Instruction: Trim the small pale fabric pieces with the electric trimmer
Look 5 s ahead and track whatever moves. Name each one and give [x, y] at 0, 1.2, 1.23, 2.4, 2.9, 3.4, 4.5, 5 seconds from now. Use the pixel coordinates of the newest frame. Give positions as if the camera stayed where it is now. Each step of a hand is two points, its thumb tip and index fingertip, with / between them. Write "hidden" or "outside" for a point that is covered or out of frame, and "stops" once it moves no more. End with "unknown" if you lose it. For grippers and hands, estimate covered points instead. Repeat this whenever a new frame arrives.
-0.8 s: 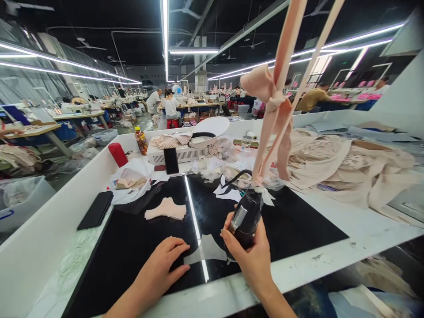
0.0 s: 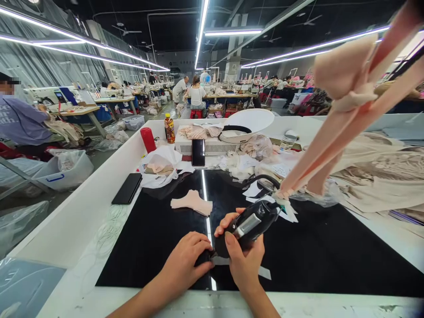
black electric trimmer: [252, 223] [267, 231] [273, 231] [278, 220] [281, 226] [279, 232] [295, 235] [334, 250]
thin pale fabric piece: [224, 261] [222, 261] [225, 261] [235, 260] [233, 262] [230, 263] [232, 255] [235, 261]
left hand: [209, 266]/[214, 254] [199, 259]/[217, 265] [201, 260]/[217, 267] [226, 295]/[235, 246] [225, 298]/[237, 246] [223, 296]/[236, 244] [223, 287]/[226, 258] [214, 251]/[217, 255]
right hand: [225, 228]/[236, 216] [238, 233]/[250, 218] [243, 233]/[254, 218] [249, 221]/[261, 209] [250, 228]/[263, 214] [247, 232]/[259, 218] [260, 238]/[272, 222] [297, 248]/[311, 233]

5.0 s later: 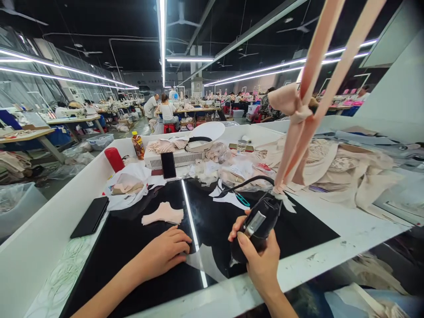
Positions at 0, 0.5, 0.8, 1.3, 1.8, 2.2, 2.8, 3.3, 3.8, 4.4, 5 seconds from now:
black electric trimmer: [259, 223] [268, 224] [272, 227] [268, 220] [256, 213] [256, 211] [256, 211] [253, 213] [251, 214] [247, 222] [247, 223]
thin pale fabric piece: [205, 261] [211, 256] [218, 249] [219, 250] [219, 246] [219, 246] [219, 244] [219, 244] [218, 244] [215, 246] [216, 247]
left hand: [187, 257]/[190, 259] [203, 248]/[202, 252] [212, 235]/[217, 233] [216, 259]/[223, 244] [223, 285]/[230, 246] [221, 275]/[225, 240] [221, 280]/[230, 248] [221, 282]/[230, 248] [220, 283]/[229, 250] [219, 283]/[231, 248] [214, 280]/[224, 251]
right hand: [238, 230]/[246, 215] [245, 232]/[253, 217] [248, 232]/[255, 221] [245, 225]/[254, 213] [235, 216]/[244, 207] [235, 215]/[244, 205] [235, 216]/[245, 206] [234, 216]/[241, 210] [231, 220]/[239, 211] [227, 226]/[235, 214] [227, 228]/[234, 218]

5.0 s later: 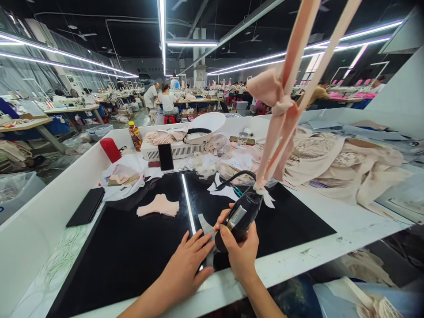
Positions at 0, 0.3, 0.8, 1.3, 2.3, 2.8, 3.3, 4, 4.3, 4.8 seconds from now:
black electric trimmer: [240, 217] [244, 223] [243, 223] [261, 210] [242, 214] [241, 213] [237, 217] [233, 220] [230, 227] [257, 214]
thin pale fabric piece: [209, 238] [210, 238] [210, 240] [216, 244] [211, 241] [207, 243] [206, 244] [203, 249] [201, 254] [208, 244]
left hand: [206, 270]/[217, 243] [207, 272]/[217, 243] [206, 264]/[216, 237] [204, 256]/[212, 251] [200, 257]/[210, 252] [203, 265]/[216, 252] [202, 274]/[217, 248] [204, 280]/[214, 254] [206, 282]/[217, 254] [203, 285]/[212, 248]
right hand: [220, 222]/[228, 212] [222, 229]/[231, 214] [221, 229]/[228, 216] [240, 213]/[248, 206] [220, 219]/[230, 207] [219, 219]/[228, 206] [215, 224]/[225, 211] [211, 228]/[219, 215] [207, 236]/[216, 218] [232, 220]/[242, 207]

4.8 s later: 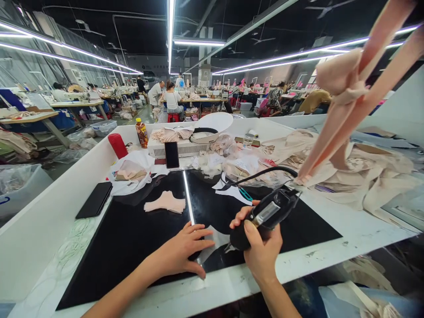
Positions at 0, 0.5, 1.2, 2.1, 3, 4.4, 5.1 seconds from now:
black electric trimmer: [270, 214] [238, 221] [273, 210] [256, 207] [272, 205] [241, 184] [241, 184]
thin pale fabric piece: [215, 242] [204, 250] [216, 240] [216, 242] [221, 239] [208, 245] [162, 201]
left hand: [211, 281]/[219, 246] [209, 276]/[219, 252] [213, 273]/[220, 241] [221, 269]/[229, 238] [221, 266]/[229, 238] [206, 234]/[206, 236] [163, 194]/[164, 187]
right hand: [243, 219]/[254, 206] [216, 229]/[225, 213] [251, 212]/[261, 201] [235, 212]/[245, 202] [249, 208]/[258, 200] [216, 236]/[214, 220] [171, 195]/[169, 196]

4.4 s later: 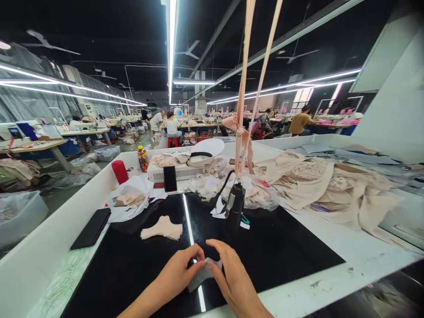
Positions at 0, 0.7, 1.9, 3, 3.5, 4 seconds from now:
thin pale fabric piece: [204, 273] [161, 226] [167, 226] stops
white paper pattern template: [244, 223] [244, 223] [244, 223] [253, 238] [257, 294] [201, 290]
left hand: [204, 262]/[204, 265] [162, 219]/[163, 211] [162, 221]/[167, 213] unknown
right hand: [213, 264]/[210, 246] [169, 219]/[167, 221] [181, 251]/[178, 246] [266, 246]/[258, 245] [269, 303]/[253, 296] unknown

